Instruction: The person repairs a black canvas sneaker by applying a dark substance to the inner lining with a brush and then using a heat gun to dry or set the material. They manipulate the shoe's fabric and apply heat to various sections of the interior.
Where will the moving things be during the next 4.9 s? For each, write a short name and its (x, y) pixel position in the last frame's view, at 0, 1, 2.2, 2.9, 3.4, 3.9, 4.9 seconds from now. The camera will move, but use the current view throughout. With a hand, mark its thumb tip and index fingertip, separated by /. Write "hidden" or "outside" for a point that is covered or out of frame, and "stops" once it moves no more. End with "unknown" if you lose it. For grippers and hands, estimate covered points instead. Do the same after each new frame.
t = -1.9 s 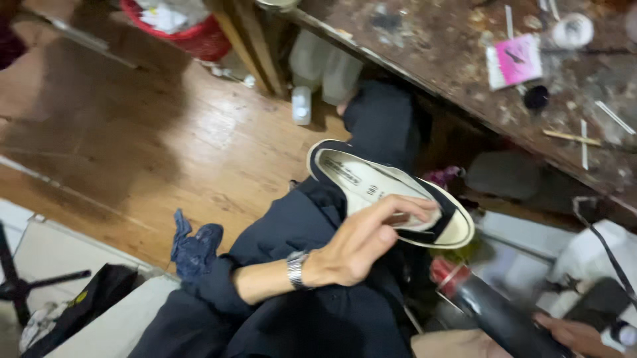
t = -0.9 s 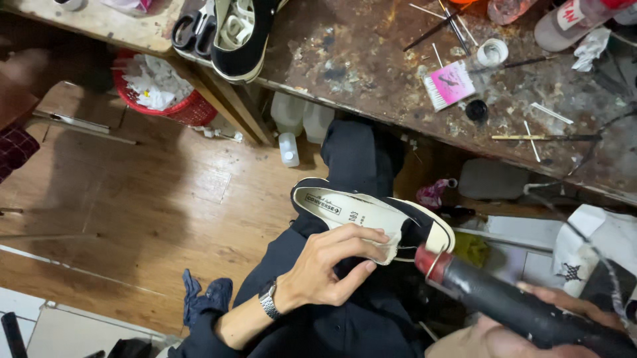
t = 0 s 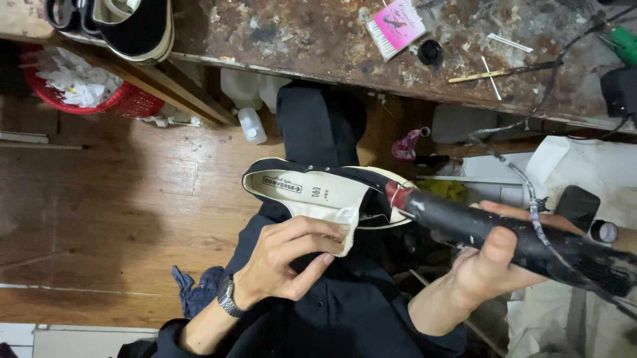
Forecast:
black canvas sneaker with white toe cap: (333, 197) (312, 212) (307, 209) (316, 203) (318, 208) (344, 193) (327, 197)
black heat gun with red nozzle: (513, 239) (491, 285) (493, 275) (521, 258) (523, 275) (623, 165) (621, 58)
left hand: (331, 252)/(338, 252) (344, 174)/(346, 177) (353, 167)/(358, 170) (328, 167)/(331, 171) (349, 176)/(346, 179) (322, 188)/(321, 194) (277, 212)/(278, 152)
right hand: (504, 230)/(545, 216) (500, 317)/(522, 267) (510, 313)/(532, 262) (517, 259)/(541, 241) (555, 316)/(571, 258) outside outside

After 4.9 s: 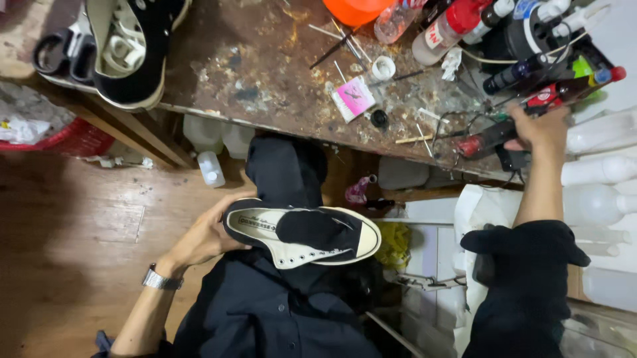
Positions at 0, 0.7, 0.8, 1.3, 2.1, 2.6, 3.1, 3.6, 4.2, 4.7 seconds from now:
black canvas sneaker with white toe cap: (302, 234) (288, 208) (281, 211) (261, 257) (208, 250) (266, 128) (251, 79) (248, 71) stops
left hand: (250, 251)/(253, 195) (249, 206)/(246, 182) (244, 204)/(240, 185) (241, 249)/(227, 213) (130, 142)/(175, 136) (175, 84)/(206, 67) (232, 141)/(208, 114) (239, 125)/(207, 96) (237, 71)/(214, 51) (221, 68)/(215, 42)
right hand: (510, 105)/(557, 111) (509, 173)/(537, 159) (475, 199)/(495, 181) (319, 246)/(325, 251) (297, 339)/(299, 252) (287, 212)/(301, 179) (257, 152)/(281, 132) (279, 208)/(280, 173) (270, 47)/(269, 24) (265, 41)/(261, 25)

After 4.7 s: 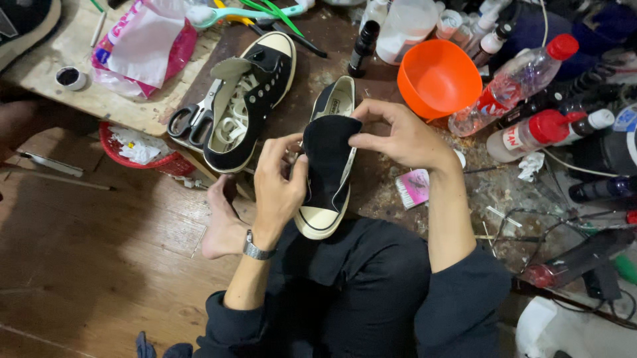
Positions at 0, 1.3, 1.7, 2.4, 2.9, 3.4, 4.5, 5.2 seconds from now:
black canvas sneaker with white toe cap: (327, 159) (326, 160) (326, 160) (327, 159) (341, 152) (343, 154) (361, 158) (359, 158)
black heat gun with red nozzle: (582, 259) (582, 259) (582, 259) (583, 263) outside outside (552, 236) (535, 229)
left hand: (303, 157)/(304, 137) (280, 217)/(283, 205) (275, 204)/(277, 203) (298, 221)/(309, 231) (323, 213)/(329, 235) (326, 215)/(329, 234) (342, 93)/(366, 91) (338, 125)/(349, 98)
right hand: (346, 144)/(345, 130) (402, 230)/(391, 230) (391, 241)/(386, 263) (615, 236)/outside outside outside (585, 251)/(604, 235) (558, 242)/(587, 231)

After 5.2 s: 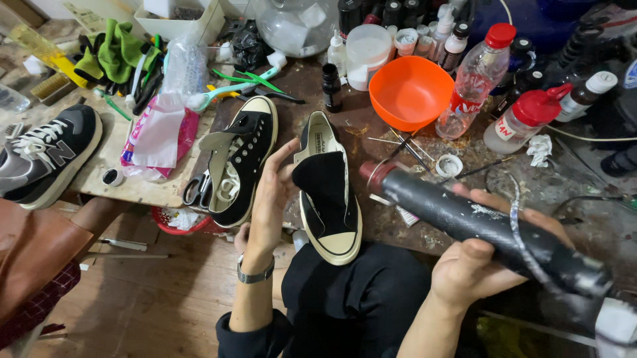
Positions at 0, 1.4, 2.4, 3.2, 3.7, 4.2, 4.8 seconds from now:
black heat gun with red nozzle: (483, 227) (464, 222) (452, 227) (450, 223) (478, 209) (490, 212) (472, 220)
left hand: (272, 172)/(294, 141) (302, 177)/(298, 144) (303, 178)/(299, 147) (291, 176)/(300, 151) (285, 174)/(302, 156) (262, 173)/(295, 158) (268, 173)/(302, 159)
right hand: (481, 239)/(526, 219) (449, 234)/(501, 203) (433, 237)/(488, 202) (431, 240)/(499, 210) (447, 245)/(500, 208) (449, 240)/(506, 208) (456, 231)/(511, 209)

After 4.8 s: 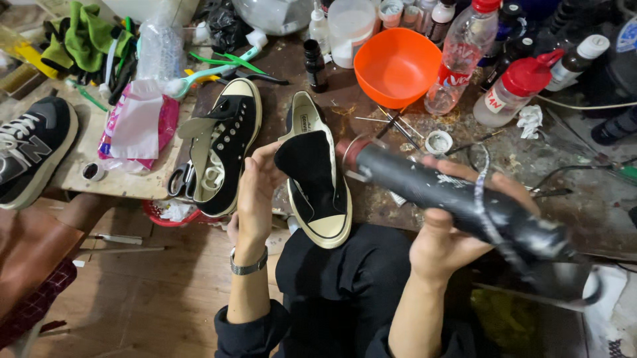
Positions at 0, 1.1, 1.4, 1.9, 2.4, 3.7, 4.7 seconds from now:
black heat gun with red nozzle: (453, 199) (431, 204) (421, 208) (434, 212) (446, 201) (445, 200) (439, 199)
left hand: (248, 160)/(283, 144) (252, 162)/(272, 137) (266, 165)/(268, 137) (228, 171)/(266, 150) (245, 174)/(262, 147) (271, 173)/(271, 147) (290, 170)/(286, 142)
right hand: (439, 211)/(497, 185) (416, 217)/(473, 184) (405, 233)/(461, 186) (421, 240)/(488, 195) (432, 213)/(497, 187) (429, 211)/(489, 185) (424, 206)/(483, 177)

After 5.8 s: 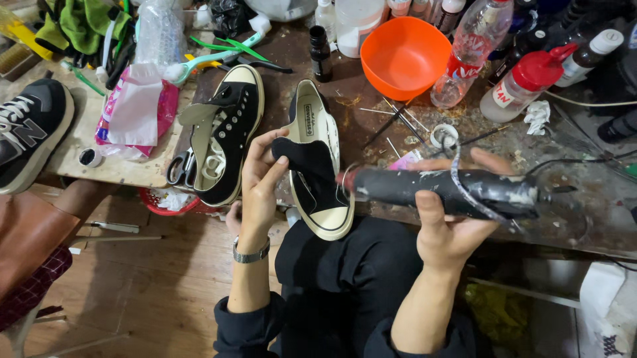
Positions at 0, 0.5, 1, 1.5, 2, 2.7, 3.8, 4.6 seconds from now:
black heat gun with red nozzle: (441, 190) (436, 188) (464, 204) (424, 207) (404, 204) (415, 213) (459, 202) (458, 197)
left hand: (286, 158)/(284, 134) (286, 158)/(284, 132) (281, 156)/(286, 130) (297, 145)/(312, 113) (294, 150)/(312, 111) (292, 145)/(311, 110) (236, 144)/(290, 141) (280, 157)/(272, 137)
right hand: (423, 191)/(478, 156) (416, 193)/(471, 158) (449, 223)/(517, 187) (398, 225)/(459, 181) (375, 225)/(426, 173) (395, 241)/(457, 189) (451, 216)/(520, 191) (457, 198)/(510, 175)

